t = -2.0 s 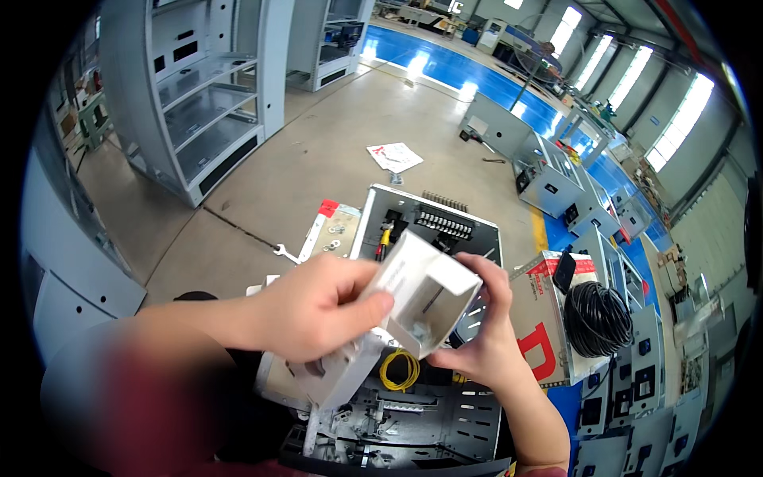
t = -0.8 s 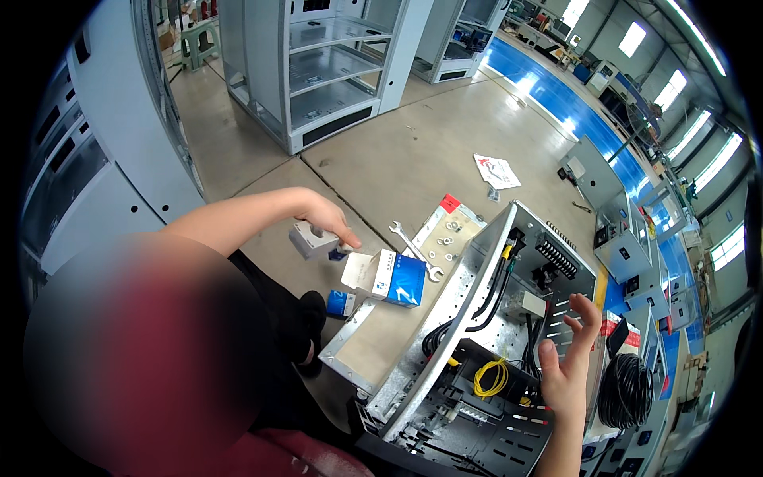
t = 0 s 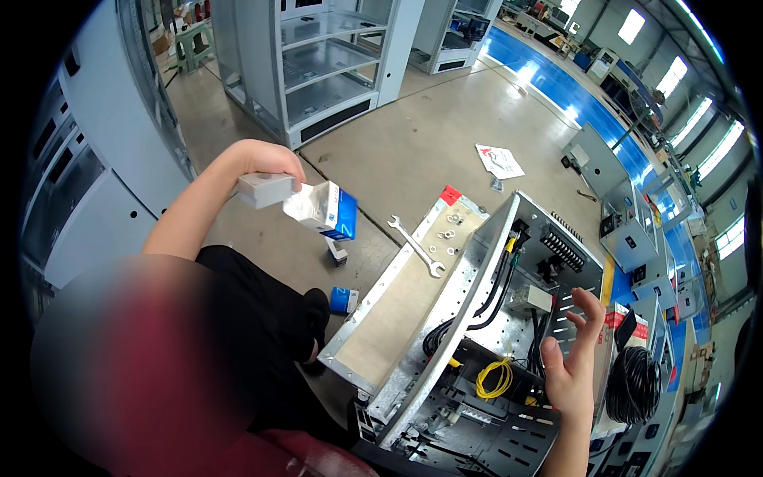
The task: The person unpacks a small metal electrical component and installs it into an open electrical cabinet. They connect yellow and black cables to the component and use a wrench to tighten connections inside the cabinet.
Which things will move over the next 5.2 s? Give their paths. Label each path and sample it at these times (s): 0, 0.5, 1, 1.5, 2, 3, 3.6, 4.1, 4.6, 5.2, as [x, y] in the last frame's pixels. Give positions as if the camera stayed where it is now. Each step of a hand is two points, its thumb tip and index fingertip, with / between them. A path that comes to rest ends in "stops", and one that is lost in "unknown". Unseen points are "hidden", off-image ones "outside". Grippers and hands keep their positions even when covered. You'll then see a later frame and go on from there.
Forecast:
blue and white cardboard box: [324, 210] [360, 243] hidden hidden hidden hidden hidden hidden hidden hidden
gray current transformer with clear cover: [266, 190] [326, 205] [463, 242] [578, 307] [568, 312] [562, 311] [567, 295] [577, 297] [566, 276] [566, 290]
clear plastic wrapping film: hidden hidden hidden [578, 307] [568, 312] [562, 311] [567, 295] [572, 303] [563, 314] [566, 326]
left hand: [300, 189]/[301, 192] [349, 177]/[340, 194] [467, 230]/[493, 218] [579, 328]/[575, 301] [571, 328]/[568, 305] [570, 298]/[559, 296] [575, 269]/[580, 278] [593, 294]/[597, 266] [587, 278]/[580, 248] [583, 299]/[585, 265]
right hand: [544, 338]/[581, 292] [540, 339]/[579, 292] [539, 340]/[564, 297] [564, 322]/[573, 308] [560, 324]/[566, 317] [558, 318]/[576, 298] [570, 317]/[580, 305] [561, 326]/[572, 313] [572, 333]/[582, 327] [547, 336]/[571, 327]

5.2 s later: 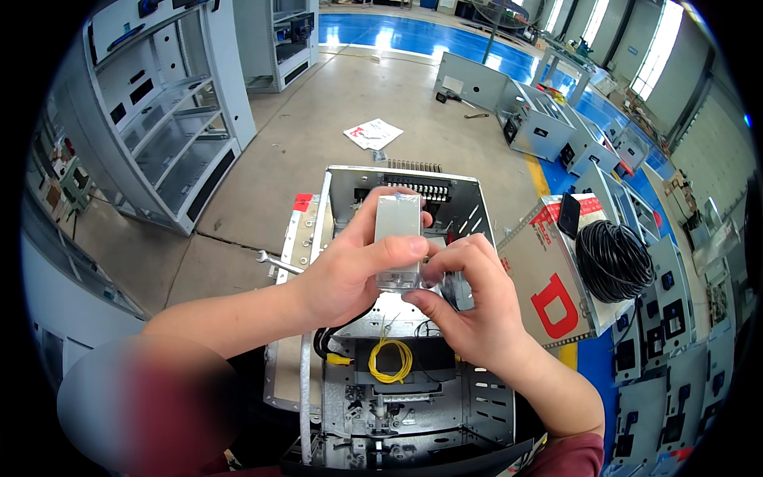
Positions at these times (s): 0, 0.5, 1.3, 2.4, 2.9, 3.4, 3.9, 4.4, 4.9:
gray current transformer with clear cover: [398, 241] [415, 245] [418, 245] [416, 248] [394, 214] [426, 271] [430, 292] [442, 333] [429, 332]
clear plastic wrapping film: [423, 278] [445, 257] [470, 246] [454, 242] [412, 182] [457, 255] [469, 292] [473, 327] [495, 333]
left hand: [413, 243]/[418, 200] [415, 225]/[429, 222] [444, 279]/[425, 250] [419, 243]/[439, 249] [364, 177]/[419, 192] [408, 302]/[441, 267] [427, 343]/[406, 311] [421, 368]/[455, 297] [416, 391]/[447, 290]
right hand: [412, 297]/[429, 276] [456, 260]/[475, 262] [476, 249]/[496, 255] [453, 267]/[473, 272] [450, 266]/[472, 275] [467, 260]/[464, 241] [474, 302]/[476, 311] [469, 340]/[470, 351] [501, 328]/[510, 347]

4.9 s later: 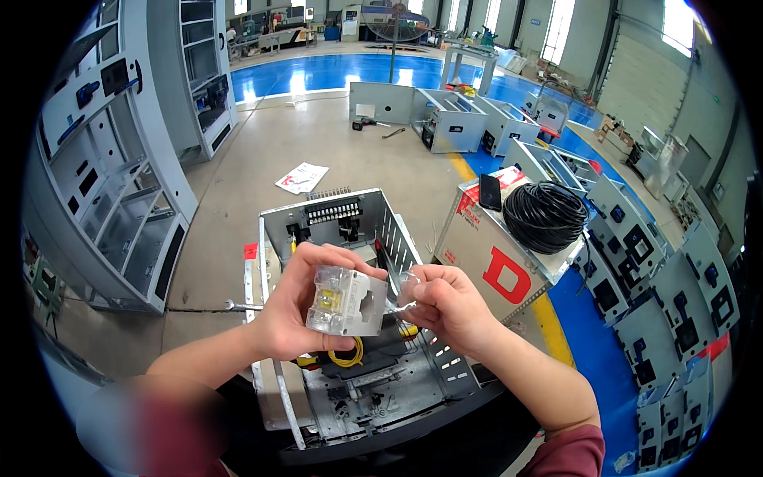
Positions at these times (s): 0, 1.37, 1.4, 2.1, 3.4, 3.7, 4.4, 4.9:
gray current transformer with clear cover: [347, 302] [413, 273] [418, 278] [440, 356] [438, 347] [447, 324] [428, 303] [413, 252]
clear plastic wrapping film: [404, 292] [507, 310] [510, 313] [508, 349] [473, 350] [481, 326] [485, 297] [470, 279]
left hand: [358, 354]/[348, 267] [425, 265]/[398, 230] [433, 271]/[409, 235] [477, 295]/[438, 334] [480, 332]/[442, 324] [470, 314]/[454, 282] [431, 281]/[475, 271] [414, 242]/[432, 242]
right hand: [414, 291]/[428, 303] [566, 349]/[567, 355] [576, 344]/[574, 353] [563, 292]/[560, 301] [478, 357]/[489, 351] [480, 334]/[489, 331] [510, 281]/[512, 302] [496, 274]/[502, 292]

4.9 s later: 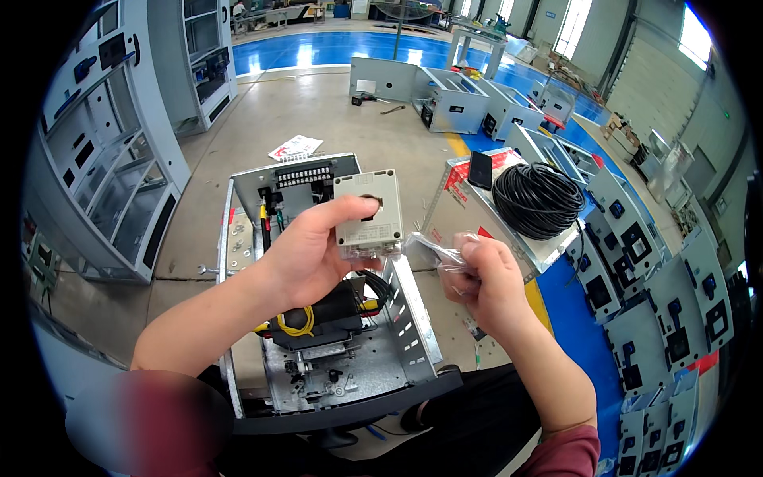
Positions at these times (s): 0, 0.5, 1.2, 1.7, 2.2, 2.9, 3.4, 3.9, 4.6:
gray current transformer with clear cover: [367, 215] [344, 204] [369, 230] [390, 256] [386, 254] [367, 274] [347, 209] [378, 213] [399, 222]
clear plastic wrapping film: [435, 252] [492, 211] [479, 324] hidden hidden hidden hidden hidden hidden
left hand: [365, 202]/[392, 207] [336, 188]/[361, 195] [364, 216]/[387, 234] [387, 253]/[396, 233] [385, 250]/[393, 227] [394, 268]/[411, 244] [352, 192]/[378, 200] [362, 217]/[380, 199] [392, 216]/[391, 212]
right hand: [463, 247]/[468, 269] [518, 216]/[517, 239] [475, 284]/[483, 273] [421, 292]/[408, 293] [427, 281]/[426, 291] [512, 224]/[510, 260] [460, 225]/[455, 245] [462, 300]/[483, 307] [462, 212]/[452, 217]

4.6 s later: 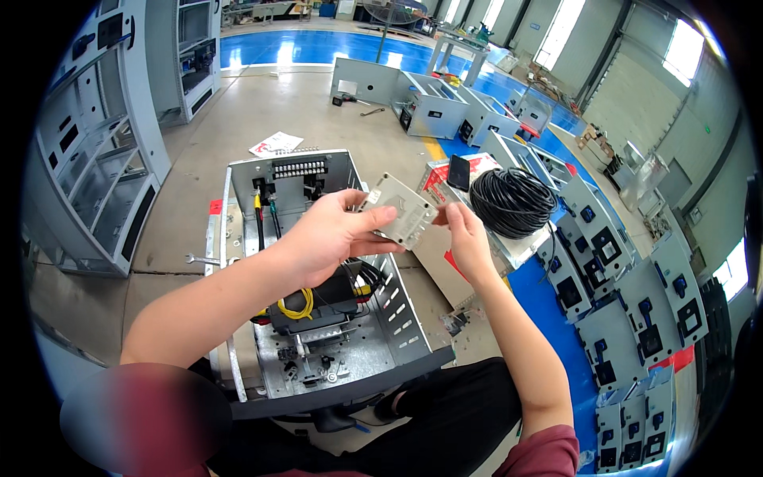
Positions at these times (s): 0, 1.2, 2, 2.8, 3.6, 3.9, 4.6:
gray current transformer with clear cover: [397, 212] [328, 191] [329, 185] [369, 163] [356, 175] [356, 177] [367, 162]
gray current transformer: hidden [308, 221] hidden [328, 222] [323, 239] [322, 241] [322, 200]
left hand: [393, 205]/[388, 205] [316, 162]/[315, 178] [336, 177]/[335, 177] [315, 248]/[315, 218] [319, 262]/[314, 246] [309, 263]/[304, 238] [311, 219]/[317, 189]
right hand: [447, 209]/[437, 214] [331, 172]/[335, 161] [358, 167]/[334, 160] [388, 153]/[366, 162] [368, 162]/[355, 151] [367, 164]/[356, 151] [368, 156]/[368, 153]

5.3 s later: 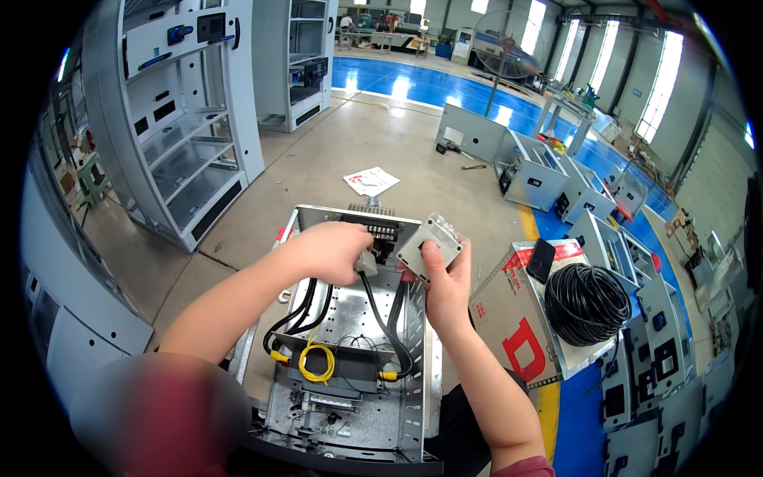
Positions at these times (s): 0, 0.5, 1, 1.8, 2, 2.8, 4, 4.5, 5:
gray current transformer with clear cover: [429, 248] [424, 252] [437, 250] [467, 247] [470, 250] [455, 244] stops
gray current transformer: [366, 262] [367, 236] [352, 171] [262, 247] [254, 267] hidden hidden hidden hidden
black cable with red end: [396, 314] [396, 314] [396, 314] [396, 314] [396, 314] [396, 314] [385, 331] [374, 324] [375, 316]
left hand: [352, 275]/[362, 254] [354, 249]/[360, 223] [352, 190]/[341, 163] [268, 256]/[250, 244] [257, 280]/[241, 263] [243, 246]/[240, 250] [393, 304]/[381, 314] [372, 290]/[356, 273] [373, 269]/[367, 248]
right hand: [430, 241]/[436, 237] [419, 246]/[435, 238] [444, 242]/[444, 235] [480, 231]/[466, 234] [481, 232]/[469, 234] [466, 241]/[461, 236] [464, 238]/[448, 234] [464, 238]/[447, 234] [461, 234]/[463, 225]

